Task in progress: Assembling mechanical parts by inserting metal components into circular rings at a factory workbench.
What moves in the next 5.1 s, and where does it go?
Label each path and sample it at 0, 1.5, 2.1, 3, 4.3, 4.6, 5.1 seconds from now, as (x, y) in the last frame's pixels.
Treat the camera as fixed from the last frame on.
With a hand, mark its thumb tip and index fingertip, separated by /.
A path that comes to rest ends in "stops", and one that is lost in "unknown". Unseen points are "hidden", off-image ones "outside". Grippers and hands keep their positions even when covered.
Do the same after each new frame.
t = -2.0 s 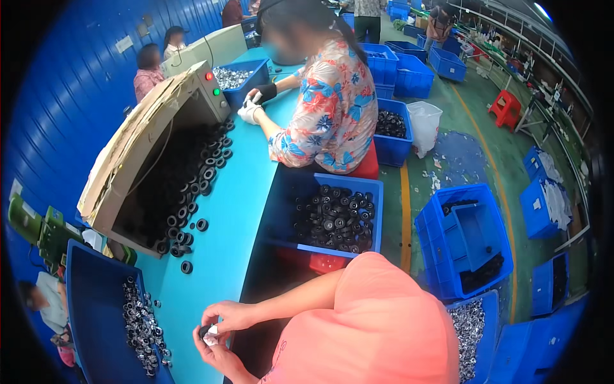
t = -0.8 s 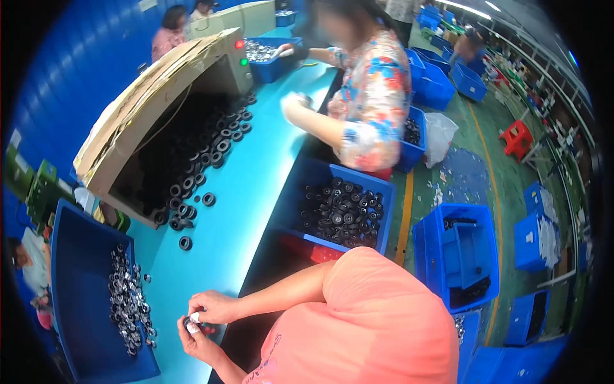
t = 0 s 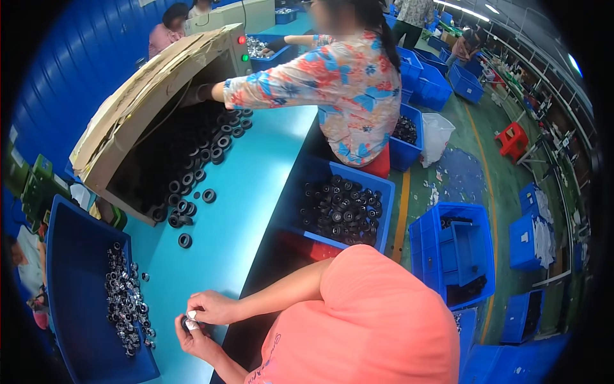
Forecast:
black rubber ring with metal hub: (190, 323) (198, 318) (201, 327) (198, 330) (205, 363) hidden hidden
black rubber ring: hidden hidden hidden hidden hidden (174, 218) (157, 256)
left hand: (188, 322)/(181, 314) (209, 318)/(184, 311) (211, 324)/(193, 317) (203, 332)/(191, 322) (221, 363)/(199, 358) outside (212, 348)/(200, 341)
right hand: (192, 317)/(195, 316) (200, 317)/(193, 315) (201, 322)/(195, 321) (198, 320)/(192, 319) (199, 315)/(192, 315) (173, 225)/(169, 219) (164, 264)/(153, 254)

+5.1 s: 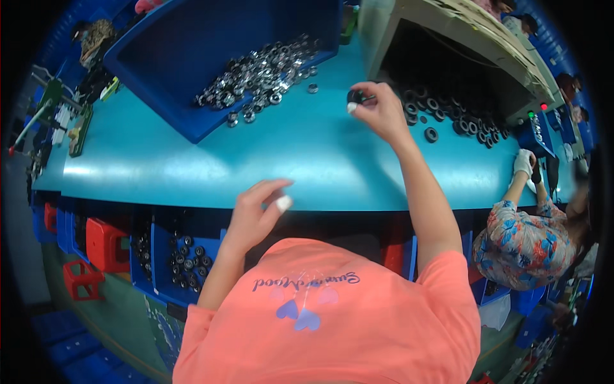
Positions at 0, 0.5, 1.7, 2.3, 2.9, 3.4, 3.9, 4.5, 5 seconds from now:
black rubber ring: (357, 97) (313, 173) (314, 173) (309, 181) (282, 175) (281, 174) (298, 174) (310, 177) (314, 179)
chrome metal hub: (313, 88) (313, 88) (313, 88) (313, 88) (313, 88) (323, 102) (321, 170) (326, 180) (324, 177)
left hand: (286, 200)/(287, 183) (304, 179)/(314, 171) (305, 186)/(308, 170) (300, 186)/(312, 169) (268, 178)/(292, 165) (265, 175)/(288, 162) (282, 173)/(303, 163) (294, 177)/(315, 166) (300, 177)/(319, 169)
right hand: (353, 109)/(356, 92) (315, 187)/(320, 154) (322, 186)/(322, 173) (319, 191)/(317, 187) (316, 98)/(317, 84) (316, 107)/(317, 96) (320, 183)/(321, 163) (321, 193)/(327, 175) (325, 189)/(330, 172)

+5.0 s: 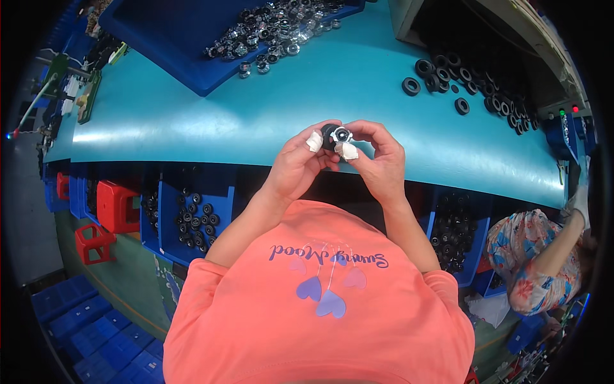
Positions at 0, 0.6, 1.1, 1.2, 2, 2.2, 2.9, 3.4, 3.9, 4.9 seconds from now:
chrome metal hub: (342, 135) (335, 141) (327, 144) (330, 146) (321, 147) (324, 146) (322, 149) (327, 149) (325, 138) (330, 140)
left hand: (315, 133)/(337, 126) (322, 138)/(335, 126) (326, 144)/(333, 128) (327, 147)/(337, 129) (325, 142)/(331, 131) (330, 147)/(335, 129) (327, 146)/(332, 134) (332, 144)/(336, 131) (331, 150)/(330, 117) (332, 155)/(336, 126)
right hand: (342, 148)/(349, 130) (346, 147)/(343, 136) (341, 146)/(345, 129) (337, 152)/(337, 136) (337, 153)/(335, 141) (338, 150)/(337, 134) (334, 159)/(335, 141) (340, 157)/(339, 139) (339, 146)/(338, 131) (343, 140)/(336, 126)

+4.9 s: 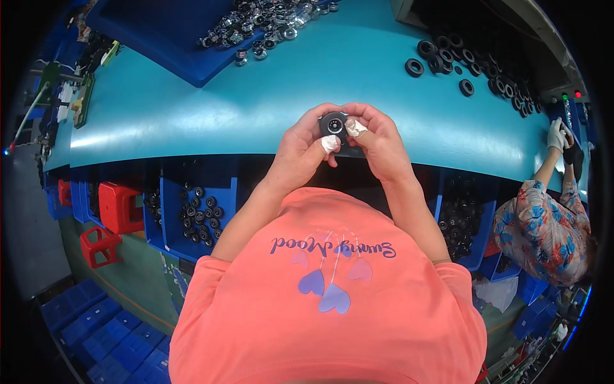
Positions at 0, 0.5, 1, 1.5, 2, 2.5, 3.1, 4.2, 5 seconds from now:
black rubber ring: (334, 126) (334, 130) (328, 127) (244, 171) hidden hidden hidden hidden hidden
chrome metal hub: (335, 125) (337, 130) (328, 127) (246, 170) hidden hidden hidden hidden hidden
black rubber ring: (413, 67) (413, 67) (413, 67) (413, 67) (402, 71) (341, 126) (337, 127) (342, 130) (323, 131)
left hand: (338, 140)/(339, 110) (338, 146)/(342, 114) (334, 139)/(331, 110) (250, 177)/(239, 150) (264, 165)/(265, 148) (326, 130)/(342, 127) (322, 131)/(338, 127) (351, 153)/(336, 108) (333, 144)/(326, 115)
right hand: (348, 124)/(339, 111) (343, 125)/(332, 106) (347, 122)/(333, 107) (367, 114)/(364, 95) (396, 78)/(405, 57) (343, 147)/(353, 100) (344, 145)/(348, 107) (356, 132)/(337, 127) (338, 120)/(323, 132)

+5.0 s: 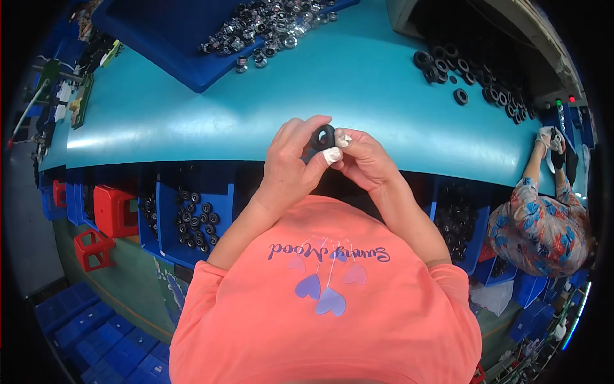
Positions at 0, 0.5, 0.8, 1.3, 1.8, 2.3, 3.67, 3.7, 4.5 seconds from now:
black rubber ring: (323, 137) (260, 131) (269, 128) (316, 128) (324, 133) (318, 133) (322, 140) (321, 140) (326, 137)
chrome metal hub: (290, 41) (291, 40) (299, 56) (329, 126) (331, 137) (319, 139) (324, 145) (323, 144) (325, 139)
left hand: (333, 151)/(326, 122) (239, 129)/(275, 117) (245, 122)/(284, 114) (302, 124)/(323, 113) (315, 134)/(331, 120) (324, 139)/(327, 122) (329, 140)/(331, 128) (329, 140)/(331, 128) (334, 149)/(331, 115)
right hand: (337, 128)/(323, 139) (294, 49)/(295, 37) (298, 61)/(301, 50) (331, 140)/(332, 117) (334, 146)/(335, 126) (336, 150)/(339, 123) (338, 155)/(333, 136) (338, 155)/(333, 136) (341, 152)/(334, 129)

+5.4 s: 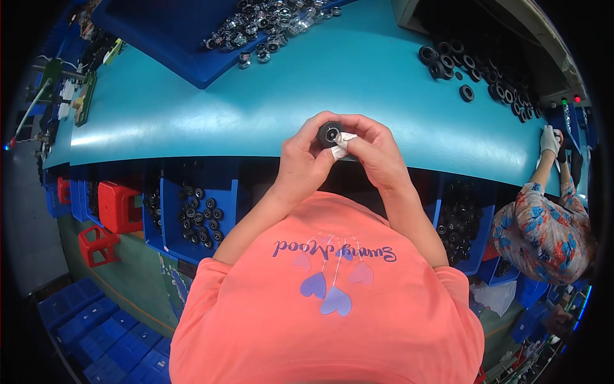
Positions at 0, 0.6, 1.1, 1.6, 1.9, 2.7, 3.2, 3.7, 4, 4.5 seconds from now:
black rubber ring: (331, 134) (328, 131) (326, 128) (331, 135) (262, 166) hidden hidden hidden hidden hidden
chrome metal hub: (332, 134) (329, 131) (327, 128) (332, 134) (263, 165) hidden hidden hidden hidden hidden
black rubber ring: (466, 93) (466, 93) (466, 93) (466, 93) (466, 93) (356, 137) (340, 139) (466, 48) hidden hidden
left hand: (340, 148)/(338, 119) (331, 145)/(343, 123) (342, 146)/(334, 114) (347, 150)/(340, 118) (261, 181)/(257, 155) (348, 145)/(356, 137) (328, 141)/(345, 136) (339, 134)/(344, 125) (380, 122)/(384, 117) (389, 117)/(392, 114)
right hand: (343, 140)/(333, 123) (343, 137)/(336, 124) (347, 132)/(334, 118) (347, 132)/(334, 120) (386, 116)/(386, 96) (367, 153)/(375, 119) (343, 160)/(347, 126) (467, 60)/(475, 48) (442, 26)/(439, 18) outside

